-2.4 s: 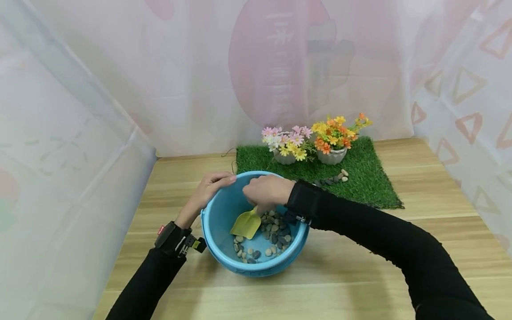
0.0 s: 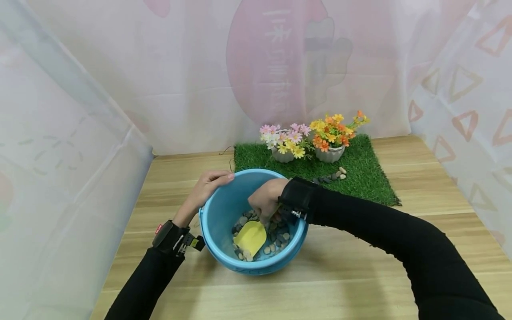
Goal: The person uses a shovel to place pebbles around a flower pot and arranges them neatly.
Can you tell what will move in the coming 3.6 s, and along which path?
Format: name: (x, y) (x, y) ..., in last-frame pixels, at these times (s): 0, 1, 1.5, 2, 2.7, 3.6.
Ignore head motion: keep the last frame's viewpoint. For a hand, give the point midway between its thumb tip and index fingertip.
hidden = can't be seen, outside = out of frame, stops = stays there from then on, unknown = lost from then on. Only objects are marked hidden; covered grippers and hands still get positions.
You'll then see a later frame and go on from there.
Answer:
yellow toy shovel: (252, 236) (253, 238) (251, 240) (249, 238) (250, 234) (257, 216)
small bunch of pale pebbles: (248, 255) (247, 256) (247, 255) (243, 254) (240, 252) (245, 228)
right hand: (262, 222) (262, 219) (261, 221) (261, 218) (265, 215) (281, 200)

